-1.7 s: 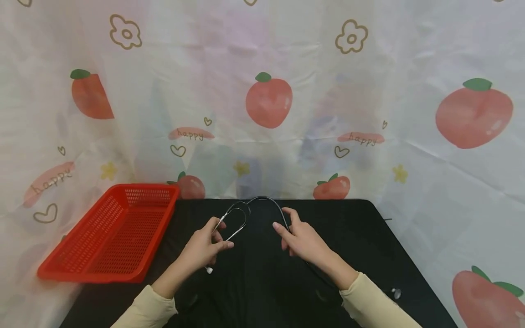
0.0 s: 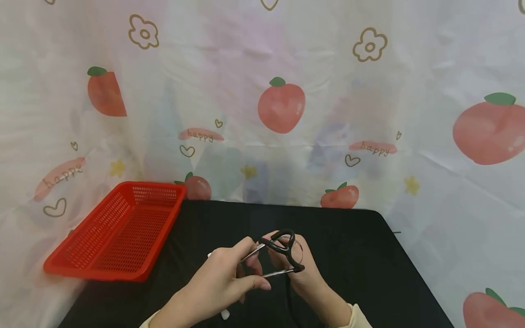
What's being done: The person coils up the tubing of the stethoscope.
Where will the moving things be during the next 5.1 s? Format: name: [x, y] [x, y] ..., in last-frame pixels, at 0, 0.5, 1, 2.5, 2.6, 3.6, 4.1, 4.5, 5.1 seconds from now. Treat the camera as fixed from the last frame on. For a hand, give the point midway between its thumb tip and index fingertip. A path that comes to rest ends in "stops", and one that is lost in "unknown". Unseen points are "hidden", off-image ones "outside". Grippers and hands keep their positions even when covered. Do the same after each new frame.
black and silver stethoscope: [280, 252] [274, 247] [259, 236] [276, 260] [272, 257] [272, 264] [298, 292] [271, 247] [239, 226]
left hand: [272, 277] [267, 269] [255, 254] [266, 282] [261, 276] [269, 284] [294, 311] [277, 267] [245, 242]
right hand: [274, 242] [282, 259] [285, 266] [292, 246] [293, 247] [300, 290] [294, 255] [273, 242] [295, 265]

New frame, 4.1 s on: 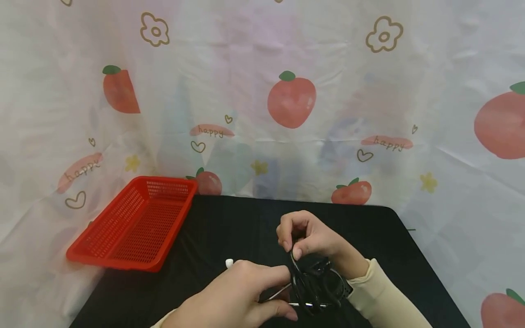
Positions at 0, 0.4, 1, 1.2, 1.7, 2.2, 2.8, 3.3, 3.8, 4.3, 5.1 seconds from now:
black and silver stethoscope: [305, 288] [278, 243] [247, 221] [254, 233] [297, 291] [277, 248] [262, 236] [273, 243] [277, 246] [277, 248] [282, 252]
left hand: [300, 306] [284, 262] [253, 237] [258, 248] [289, 301] [287, 260] [272, 251] [282, 256] [282, 262] stops
right hand: [301, 251] [280, 238] [303, 261] [309, 259] [300, 260] unknown

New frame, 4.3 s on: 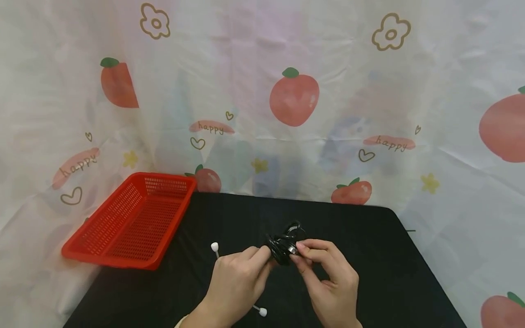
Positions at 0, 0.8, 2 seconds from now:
black and silver stethoscope: [281, 248] [285, 252] [269, 237]
left hand: [283, 262] [286, 263] [273, 254]
right hand: [304, 251] [312, 248] [315, 254]

